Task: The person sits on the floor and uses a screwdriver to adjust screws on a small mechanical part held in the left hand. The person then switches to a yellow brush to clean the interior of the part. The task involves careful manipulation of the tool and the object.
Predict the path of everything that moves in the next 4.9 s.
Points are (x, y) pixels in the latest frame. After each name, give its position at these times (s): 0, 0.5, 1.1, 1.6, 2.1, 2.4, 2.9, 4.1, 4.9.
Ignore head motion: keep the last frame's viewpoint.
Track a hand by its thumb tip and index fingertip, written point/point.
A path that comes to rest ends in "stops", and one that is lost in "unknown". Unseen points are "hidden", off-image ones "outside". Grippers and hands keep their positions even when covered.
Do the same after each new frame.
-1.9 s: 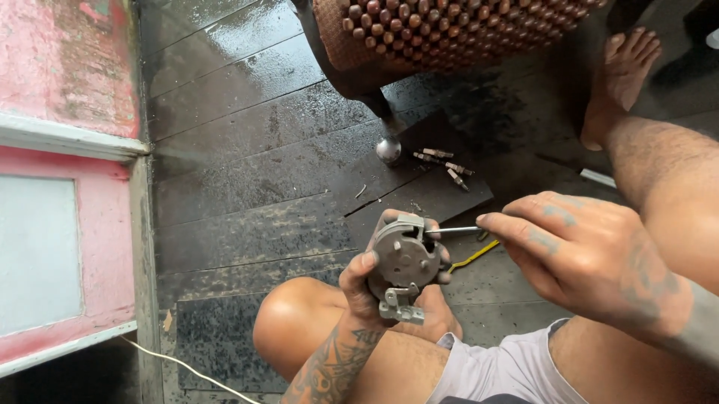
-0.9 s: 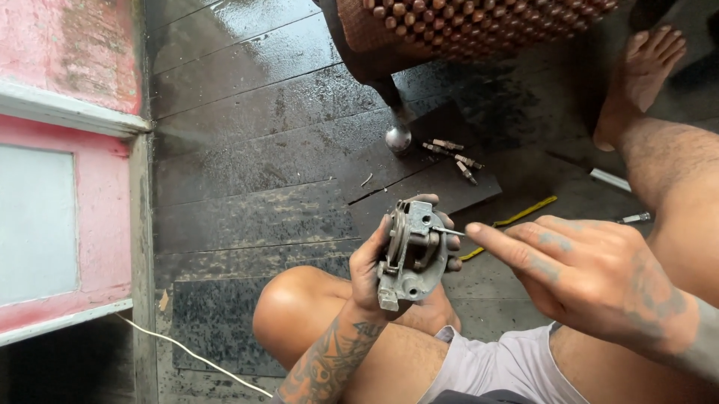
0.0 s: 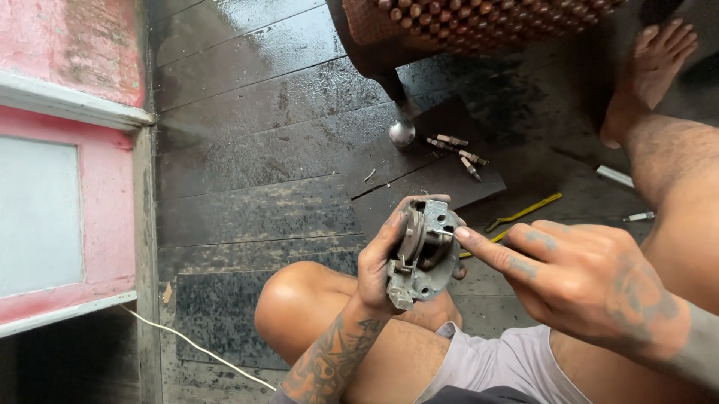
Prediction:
gray metal carburetor part: (424, 251) (424, 248) (405, 242) (334, 244) (297, 273) (245, 258) (310, 232) (447, 223) (445, 233)
black-handled screwdriver: (488, 241) (491, 240) (480, 227) (512, 255) (528, 269) stops
yellow cleaning brush: (526, 210) (526, 210) (526, 210) (526, 210) (526, 210) (526, 210) (502, 220) (627, 289) (568, 332)
left hand: (400, 214)/(441, 197) (401, 216)/(436, 197) (383, 212)/(425, 202) (296, 234)/(335, 203) (268, 278)/(300, 215) (214, 269)/(246, 213) (279, 242)/(306, 185) (389, 179)/(464, 169) (381, 191)/(453, 176)
right hand: (513, 265)/(462, 227) (514, 263)/(462, 222) (487, 250)/(458, 221) (514, 278)/(512, 272) (511, 252)/(509, 245) (517, 219)/(517, 210) (502, 222)/(493, 213) (547, 210)/(533, 198) (517, 232)/(501, 236)

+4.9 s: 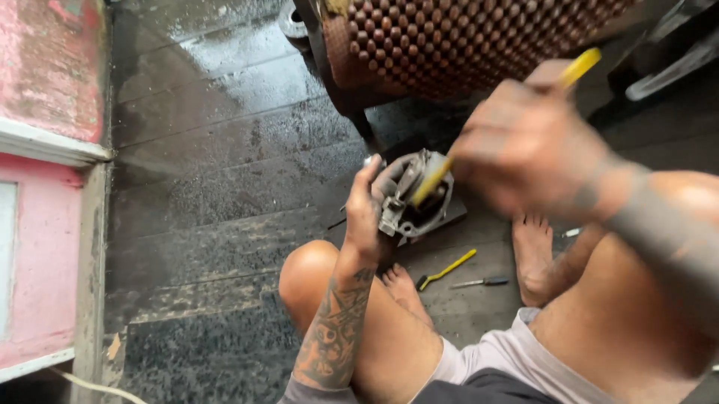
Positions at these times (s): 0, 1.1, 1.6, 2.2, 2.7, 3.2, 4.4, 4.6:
gray metal carburetor part: (417, 196) (416, 199) (416, 209) (418, 211) (417, 219) stops
yellow cleaning brush: (502, 127) (491, 138) (510, 140) (526, 117) (522, 130) (528, 126) (531, 121) (525, 125)
left hand: (369, 163)/(419, 156) (373, 168)/(424, 162) (373, 175)/(424, 167) (377, 177)/(425, 171) (380, 177)/(434, 179) (382, 181)/(431, 175) stops
right hand: (470, 161)/(461, 161) (465, 172)/(456, 173) (476, 178)/(466, 173) (478, 155)/(478, 151) (476, 171)/(470, 170) (486, 168)/(478, 163) (485, 163)/(481, 159) (481, 168)/(475, 162)

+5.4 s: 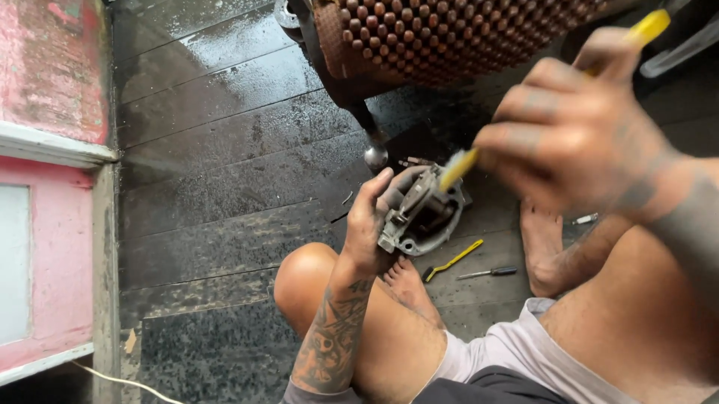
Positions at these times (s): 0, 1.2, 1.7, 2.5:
yellow cleaning brush: (550, 101) (547, 113) (550, 109) (514, 138)
right hand: (494, 141)/(489, 140) (504, 160)/(491, 154) (501, 156)/(493, 151) (475, 181)/(470, 179)

